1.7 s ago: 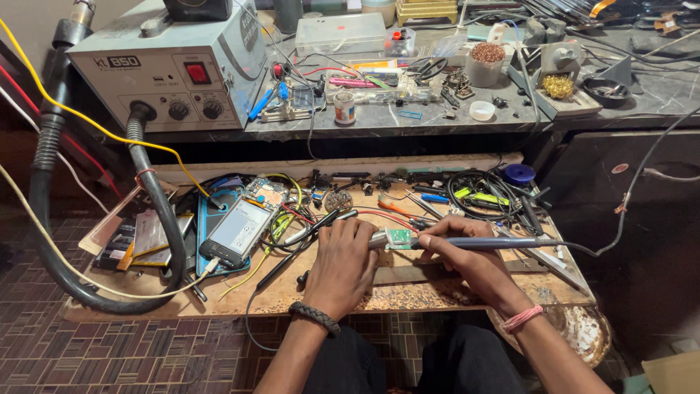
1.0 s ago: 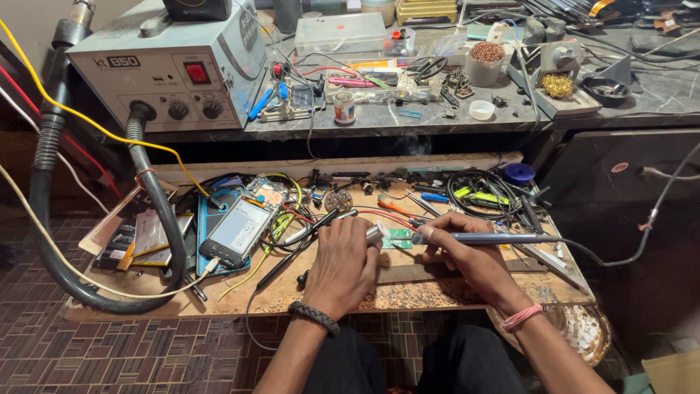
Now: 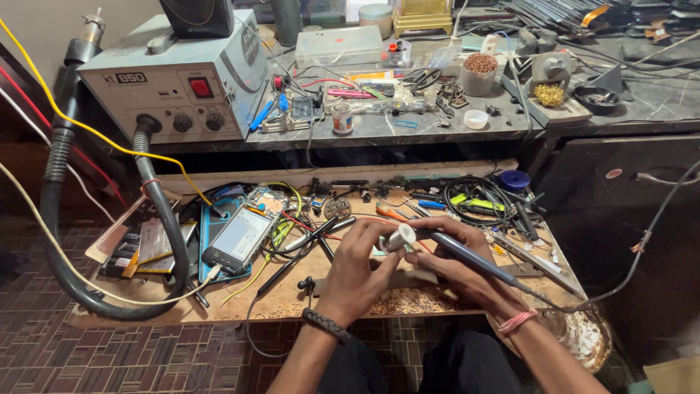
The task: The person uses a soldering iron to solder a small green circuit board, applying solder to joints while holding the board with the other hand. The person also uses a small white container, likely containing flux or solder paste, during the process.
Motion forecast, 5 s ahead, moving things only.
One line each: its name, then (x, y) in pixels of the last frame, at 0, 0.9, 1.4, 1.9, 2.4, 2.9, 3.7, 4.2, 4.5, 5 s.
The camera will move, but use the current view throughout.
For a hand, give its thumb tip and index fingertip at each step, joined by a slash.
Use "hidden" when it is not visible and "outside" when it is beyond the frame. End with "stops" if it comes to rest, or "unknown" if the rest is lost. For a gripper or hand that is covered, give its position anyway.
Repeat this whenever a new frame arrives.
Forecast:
blue-handled soldering iron: (466, 255) (479, 249) (471, 244) (479, 247) (474, 251) (473, 246) (471, 243) (477, 242) stops
small white solder wire spool: (400, 238) (406, 240) (405, 244) (366, 227) (373, 241) (376, 239) (373, 235) stops
left hand: (400, 251)/(394, 232) (406, 254)/(399, 235) (402, 256)/(399, 239) (373, 235)/(369, 229) (374, 248)/(370, 240) (372, 249)/(369, 238) (370, 244)/(367, 233) stops
right hand: (410, 258)/(413, 227) (419, 246)/(416, 226) (422, 245)/(419, 221) (430, 237)/(414, 227) (426, 241)/(423, 230) (424, 238)/(422, 231) (421, 235)/(422, 229) (426, 232)/(423, 227) stops

